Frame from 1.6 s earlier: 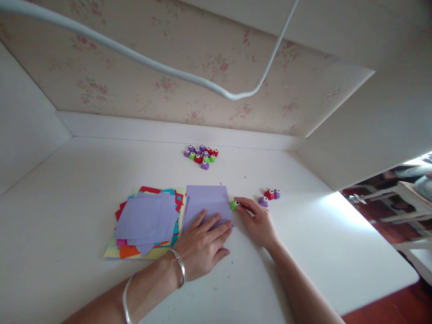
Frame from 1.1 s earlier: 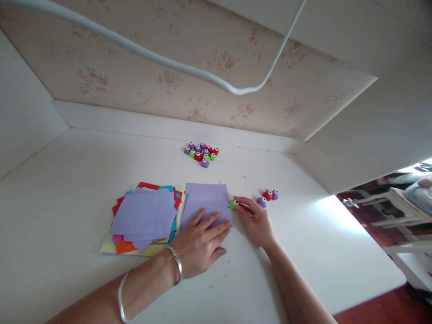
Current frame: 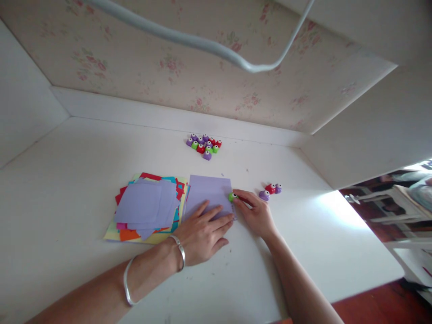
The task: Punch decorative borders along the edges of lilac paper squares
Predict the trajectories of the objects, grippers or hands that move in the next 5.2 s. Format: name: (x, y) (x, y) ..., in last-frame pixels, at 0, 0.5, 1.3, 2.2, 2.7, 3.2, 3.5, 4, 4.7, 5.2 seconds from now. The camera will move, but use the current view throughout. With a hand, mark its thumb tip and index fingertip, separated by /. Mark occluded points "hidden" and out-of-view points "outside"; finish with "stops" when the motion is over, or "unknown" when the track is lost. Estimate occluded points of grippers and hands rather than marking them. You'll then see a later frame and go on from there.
right hand: (237, 200)/(233, 193) (238, 198)/(233, 194) (236, 194)/(231, 197) (232, 194)/(232, 194) stops

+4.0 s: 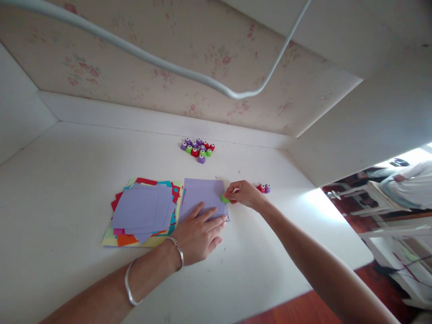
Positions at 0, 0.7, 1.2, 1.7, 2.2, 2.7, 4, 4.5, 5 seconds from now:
green craft punch: (225, 198) (225, 198) (225, 198) (241, 203) (246, 200) (250, 194) stops
right hand: (223, 197)/(227, 197) (223, 196)/(227, 199) (226, 196)/(225, 197) (242, 199)/(240, 202) (251, 195)/(246, 196) (254, 198)/(247, 192) (202, 164)/(199, 158) (204, 162)/(202, 158) (193, 152)/(193, 152)

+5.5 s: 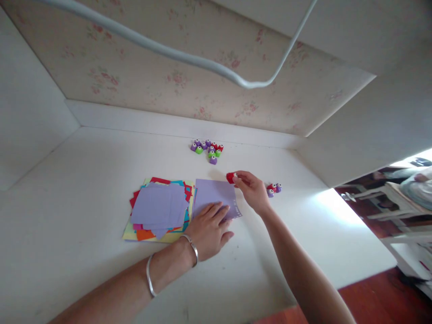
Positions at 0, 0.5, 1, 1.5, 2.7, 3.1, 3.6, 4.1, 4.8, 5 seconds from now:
red craft punch: (231, 177) (240, 196) (240, 196) (239, 197) (235, 196) stops
right hand: (233, 177)/(232, 174) (244, 197)/(239, 192) (242, 197)/(239, 193) (241, 198)/(239, 193) (240, 195)/(234, 193) (240, 195)/(234, 193) (239, 194)/(233, 195) (236, 195)/(234, 192) stops

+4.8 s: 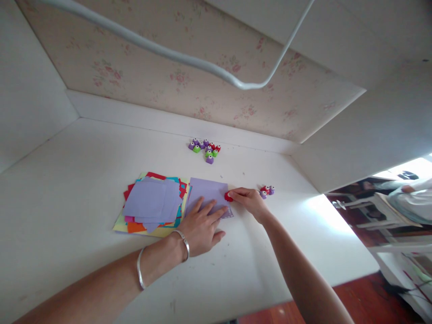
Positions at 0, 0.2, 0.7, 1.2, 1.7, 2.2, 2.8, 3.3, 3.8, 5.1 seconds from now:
red craft punch: (229, 196) (229, 195) (229, 196) (229, 195) (229, 196) (229, 197) (232, 196) (252, 195) (252, 196) (256, 193)
right hand: (230, 193)/(227, 194) (229, 194)/(227, 194) (228, 194)/(228, 194) (227, 195)/(228, 196) (227, 195)/(229, 196) (228, 194)/(228, 196) (231, 200)/(228, 196) (250, 197)/(247, 194) (251, 197)/(248, 190) (257, 195)/(251, 187)

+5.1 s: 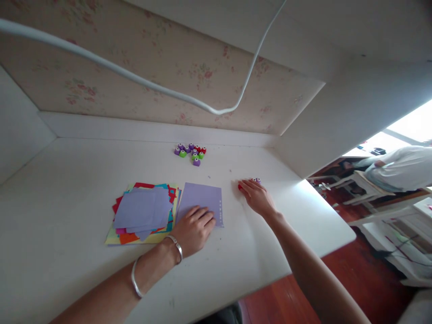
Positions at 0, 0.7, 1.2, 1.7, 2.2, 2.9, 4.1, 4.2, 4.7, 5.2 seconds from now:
purple craft punch: (196, 162) (196, 162) (196, 164) (199, 165) (216, 174) (224, 194) (223, 191) stops
left hand: (210, 227)/(216, 221) (210, 226)/(216, 216) (211, 227)/(216, 216) (211, 225)/(216, 216) (211, 222)/(211, 208) (209, 226)/(216, 219) stops
right hand: (243, 189)/(237, 182) (210, 170)/(205, 160) (199, 167)/(192, 163) (200, 166)/(195, 163) (215, 176)/(217, 167) (227, 196)/(224, 190) (225, 194)/(222, 187) stops

